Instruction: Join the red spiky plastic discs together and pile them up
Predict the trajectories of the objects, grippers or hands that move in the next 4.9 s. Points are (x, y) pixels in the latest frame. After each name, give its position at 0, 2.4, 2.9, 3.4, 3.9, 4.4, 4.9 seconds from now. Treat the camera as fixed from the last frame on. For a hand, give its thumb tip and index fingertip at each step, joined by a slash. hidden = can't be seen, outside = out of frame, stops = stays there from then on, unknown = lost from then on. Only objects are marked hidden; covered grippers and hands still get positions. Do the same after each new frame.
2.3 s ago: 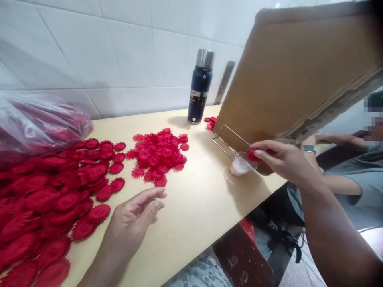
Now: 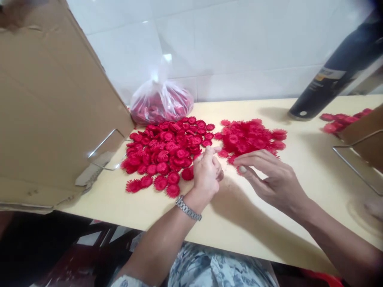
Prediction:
red spiky disc: (208, 182) (208, 182) (208, 182) (208, 182) (208, 182) (207, 178) (202, 155)
left hand: (211, 144)/(221, 150) (192, 135)/(203, 123) (189, 133)/(202, 119) unknown
right hand: (243, 168)/(233, 168) (194, 127)/(194, 119) (191, 129)/(189, 118) (204, 128)/(197, 116) (198, 144)/(195, 132) (210, 180)/(210, 179) (213, 135)/(208, 135)

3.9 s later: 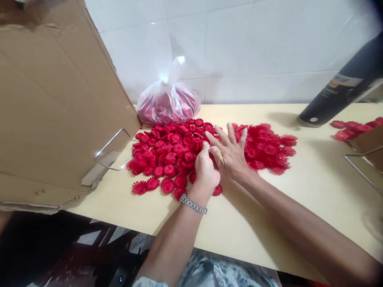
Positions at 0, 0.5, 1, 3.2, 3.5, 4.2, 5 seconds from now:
red spiky disc: (217, 190) (216, 183) (214, 160) hidden hidden hidden hidden
left hand: (205, 140)/(217, 141) (197, 139)/(200, 136) (208, 146)/(206, 137) unknown
right hand: (209, 148)/(205, 134) (219, 184)/(218, 184) (225, 139)/(219, 138) (242, 130)/(235, 111) (227, 146)/(219, 124) (233, 135)/(223, 118) (237, 167)/(231, 165)

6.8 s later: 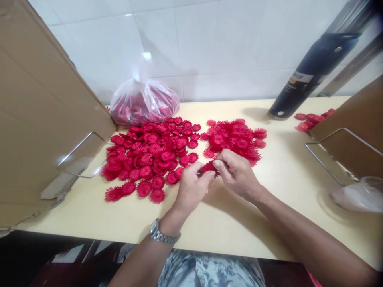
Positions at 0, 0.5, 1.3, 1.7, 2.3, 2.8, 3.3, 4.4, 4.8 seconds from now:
left hand: (216, 172)/(211, 177) (211, 166)/(208, 171) (213, 170)/(217, 167) (211, 166)/(208, 169) (209, 167)/(210, 172) (208, 168)/(207, 175) stops
right hand: (214, 161)/(222, 171) (210, 159)/(216, 168) (212, 165)/(210, 167) (216, 159)/(214, 163) (211, 166)/(212, 166) (220, 155)/(221, 163) (209, 170)/(212, 170) (208, 169)/(212, 169) (213, 165)/(213, 172)

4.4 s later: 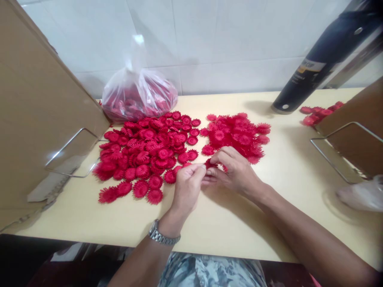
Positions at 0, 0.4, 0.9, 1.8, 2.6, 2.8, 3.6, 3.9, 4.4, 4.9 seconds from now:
stack of red spiky discs: (210, 165) (210, 169) (206, 164) (209, 168) (201, 168) (205, 166) (209, 169) (209, 167) (207, 171) (206, 166)
left hand: (210, 167)/(212, 175) (209, 168)/(211, 176) (202, 163)/(202, 173) (209, 166)/(209, 172) (203, 166)/(201, 162) (203, 166)/(202, 160) (210, 167)/(213, 165) (210, 168)/(212, 165) (208, 167)/(210, 168) (207, 164)/(205, 166)
right hand: (209, 168)/(213, 168) (215, 164)/(215, 171) (240, 146)/(238, 149) (216, 164)/(216, 173) (231, 151)/(233, 158) (246, 143)/(242, 145) (213, 165)/(213, 170) (211, 168)/(213, 171) (214, 165)/(215, 173) (251, 138)/(246, 133)

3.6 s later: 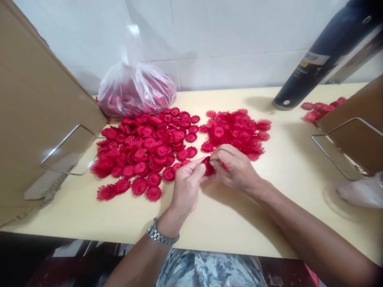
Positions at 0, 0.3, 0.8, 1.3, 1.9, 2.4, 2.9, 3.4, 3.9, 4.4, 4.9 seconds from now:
left hand: (209, 163)/(212, 162) (209, 164)/(211, 162) (206, 164)/(209, 165) (205, 160)/(204, 162) (209, 163)/(212, 171) (211, 167)/(214, 158) (207, 163)/(205, 164) (210, 168)/(206, 165) (205, 163)/(203, 165) (203, 165)/(202, 163) (200, 168)/(210, 168)
right hand: (212, 161)/(212, 167) (209, 165)/(212, 168) (213, 162)/(213, 170) (251, 134)/(246, 128) (214, 161)/(213, 172) (212, 162)/(212, 167) (213, 163)/(213, 169) (210, 166)/(212, 172) (212, 165)/(214, 170) (214, 155)/(219, 164) (222, 150)/(225, 159)

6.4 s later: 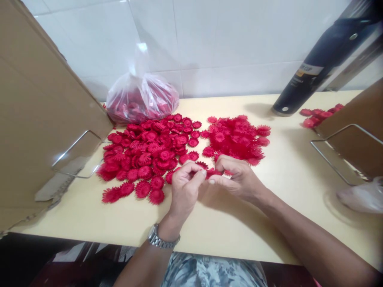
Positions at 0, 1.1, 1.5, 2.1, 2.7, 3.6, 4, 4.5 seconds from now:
stack of red spiky discs: (204, 170) (192, 163) (206, 159) (209, 165) (204, 166) (205, 160) (197, 164) (186, 170)
small pile of thin red discs: (236, 140) (236, 140) (236, 140) (236, 140) (236, 140) (236, 140) (237, 137) (234, 124)
left hand: (205, 171)/(204, 179) (188, 163)/(188, 171) (215, 158)/(211, 165) (215, 165)/(216, 167) (209, 166)/(212, 167) (209, 154)/(208, 163) unknown
right hand: (207, 181)/(222, 182) (225, 163)/(228, 170) (248, 145)/(240, 146) (219, 168)/(224, 166) (214, 169)/(229, 172) (236, 143)/(240, 147) (222, 165)/(219, 144) (219, 140)/(217, 129)

